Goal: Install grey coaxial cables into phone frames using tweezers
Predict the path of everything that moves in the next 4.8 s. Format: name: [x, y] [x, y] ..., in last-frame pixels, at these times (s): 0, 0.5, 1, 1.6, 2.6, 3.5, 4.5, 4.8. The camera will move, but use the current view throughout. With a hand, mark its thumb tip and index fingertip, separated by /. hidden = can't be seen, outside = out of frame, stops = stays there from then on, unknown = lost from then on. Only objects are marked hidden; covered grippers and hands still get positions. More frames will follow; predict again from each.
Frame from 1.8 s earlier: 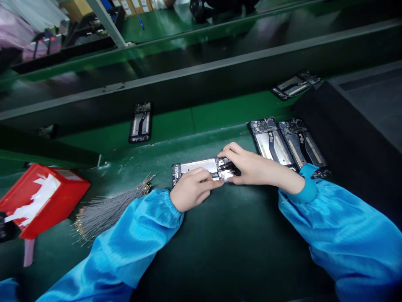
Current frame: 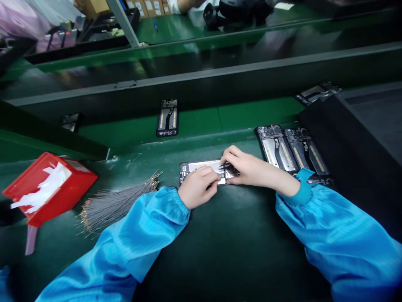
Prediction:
open black phone frame: [209, 173] [207, 174] [207, 174] [210, 174] [238, 97] stops
open black phone frame: [168, 117] [168, 117] [168, 117] [168, 117] [194, 155] [239, 186] [217, 175] [218, 174]
black tweezers: [229, 169] [226, 171] [224, 172] [226, 171] [221, 168] [212, 195] [223, 167] [223, 167]
left hand: [216, 181]/[220, 184] [217, 180]/[217, 184] [216, 180]/[217, 183] [213, 186]/[220, 188] [200, 189]/[203, 173] [190, 176]/[193, 180] [199, 178]/[200, 180] [199, 178]/[200, 180]
right hand: [229, 179]/[223, 167] [228, 180]/[224, 170] [228, 179]/[224, 170] [228, 175]/[224, 168] [219, 171]/[217, 161] [210, 193]/[211, 188] [210, 173]/[208, 172] [209, 173]/[207, 172]

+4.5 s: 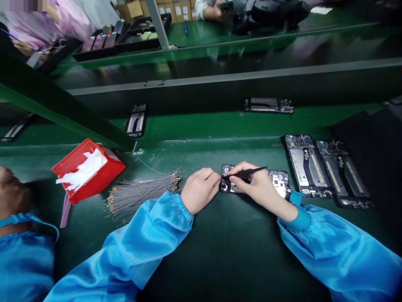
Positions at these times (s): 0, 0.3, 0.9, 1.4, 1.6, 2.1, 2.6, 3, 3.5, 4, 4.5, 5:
open black phone frame: [254, 181] [255, 180] [255, 181] [255, 181] [259, 183] [268, 194] [249, 185] [252, 184] [249, 179] [248, 179] [247, 178] [256, 181]
black tweezers: [246, 173] [246, 173] [246, 173] [242, 182] [239, 184] [298, 183] [297, 198] [288, 195] [293, 195] [292, 195] [291, 199] [283, 191]
left hand: [219, 180]/[219, 182] [220, 181]/[219, 182] [219, 181]/[218, 182] [220, 181]/[218, 184] [219, 181]/[218, 184] [216, 187]/[218, 189] [237, 202]/[231, 203] [241, 199]/[238, 199] [245, 195]/[241, 195] [244, 195]/[241, 196] [242, 195]/[241, 197] [247, 193]/[245, 194]
right hand: [232, 177]/[230, 176] [231, 177]/[229, 175] [231, 177]/[229, 176] [231, 182]/[227, 182] [229, 184]/[226, 186] [278, 178]/[277, 180] [275, 194]/[270, 193] [269, 196]/[270, 195] [271, 195]/[270, 195] [271, 196]/[269, 196] [270, 200]/[269, 201] [273, 191]/[264, 190]

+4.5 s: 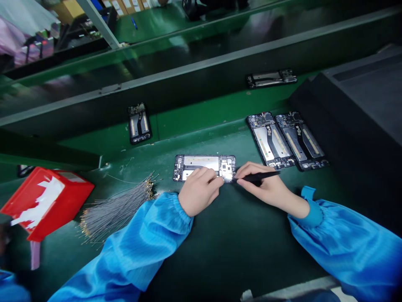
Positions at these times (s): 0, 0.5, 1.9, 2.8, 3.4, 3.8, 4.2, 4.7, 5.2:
black tweezers: [256, 176] [248, 170] [231, 169] [222, 164] [220, 161] [219, 165] [219, 167] [212, 168] [210, 167]
left hand: [218, 184]/[218, 185] [221, 181]/[220, 182] [210, 183]/[221, 183] [209, 182]/[217, 184] [209, 183]/[217, 187] [208, 180]/[214, 181] [209, 177]/[210, 181] [209, 180]/[207, 186] [187, 142]/[189, 146]
right hand: [239, 181]/[238, 183] [240, 173]/[232, 173] [232, 178]/[220, 162] [224, 177]/[217, 161] [222, 178]/[217, 160] [221, 176]/[213, 163] [220, 178]/[217, 164] [221, 178]/[215, 166] [221, 181]/[213, 164]

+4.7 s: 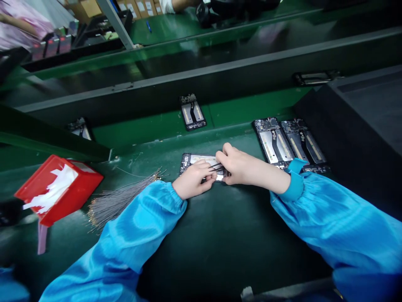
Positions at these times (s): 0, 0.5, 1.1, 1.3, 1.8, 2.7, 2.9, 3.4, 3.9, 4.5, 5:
open black phone frame: [209, 167] [211, 169] [231, 119] [244, 84] stops
open black phone frame: [192, 112] [192, 112] [188, 109] [207, 146] [226, 178] [229, 172] [229, 171] [228, 171] [228, 170] [228, 171] [213, 173]
black tweezers: [218, 167] [216, 166] [223, 143] [218, 162] [214, 199] [213, 167] [219, 165] [219, 165] [220, 165] [214, 179] [267, 165]
left hand: [215, 178]/[213, 184] [196, 141]/[197, 145] [188, 126]/[184, 108] [198, 170]/[204, 154] [167, 187]/[168, 178] [196, 177]/[197, 180] [197, 177]/[197, 180] [197, 177]/[197, 180] [198, 177]/[197, 181] [195, 178]/[194, 181] [214, 194]/[210, 197]
right hand: [226, 178]/[221, 166] [226, 180]/[219, 164] [227, 148]/[226, 141] [221, 161]/[220, 157] [211, 197]/[214, 191] [205, 169]/[202, 168] [207, 170]/[205, 167] [210, 171]/[207, 170] [209, 171]/[206, 171] [209, 178]/[207, 181] [252, 168]/[251, 169]

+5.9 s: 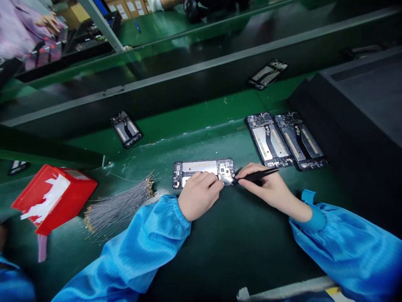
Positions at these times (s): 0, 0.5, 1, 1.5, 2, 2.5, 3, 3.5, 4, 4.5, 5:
black tweezers: [256, 174] [257, 177] [257, 175] [256, 180] [250, 190] [235, 174] [233, 173] [229, 172] [226, 170] [224, 169] [221, 167]
left hand: [219, 186]/[218, 188] [219, 186]/[218, 189] [220, 187]/[219, 189] [219, 186]/[219, 188] [220, 186]/[219, 188] [218, 182]/[222, 181] [217, 190]/[228, 188] [216, 191]/[226, 187] [211, 188]/[221, 187] [211, 190]/[221, 188] [209, 188]/[218, 189]
right hand: [240, 180]/[238, 179] [240, 184]/[239, 184] [240, 180]/[240, 181] [239, 184]/[238, 184] [238, 188]/[235, 190] [233, 180]/[215, 161] [232, 180]/[217, 156] [232, 180]/[213, 158] [230, 181]/[213, 157] [228, 180]/[211, 158] [224, 181]/[211, 157]

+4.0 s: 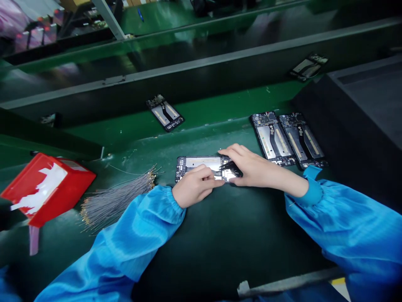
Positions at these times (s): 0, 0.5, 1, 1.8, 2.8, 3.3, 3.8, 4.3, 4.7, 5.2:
open black phone frame: [207, 169] [202, 169] [202, 170] [199, 170] [197, 171] [197, 172] [202, 173] [177, 121] [171, 91] [171, 91]
open black phone frame: [165, 112] [165, 112] [165, 112] [165, 112] [165, 112] [165, 112] [199, 101] [210, 92] [233, 155] [217, 169]
black tweezers: [231, 166] [228, 166] [225, 163] [224, 163] [220, 164] [217, 164] [223, 168] [230, 173] [235, 176] [213, 204]
left hand: [214, 184]/[225, 183] [215, 186]/[224, 184] [213, 183]/[221, 185] [215, 185]/[221, 188] [210, 178]/[212, 181] [211, 182]/[212, 186] [212, 186]/[212, 186] [197, 129]/[201, 128] [168, 179]/[173, 171] [154, 211]/[158, 211]
right hand: [233, 177]/[217, 153] [231, 177]/[215, 154] [228, 177]/[215, 153] [225, 178]/[216, 153] [223, 178]/[216, 158] [222, 178]/[214, 159] [206, 126]/[215, 112] [214, 117]/[222, 105] [232, 176]/[235, 157] [202, 200]/[206, 189]

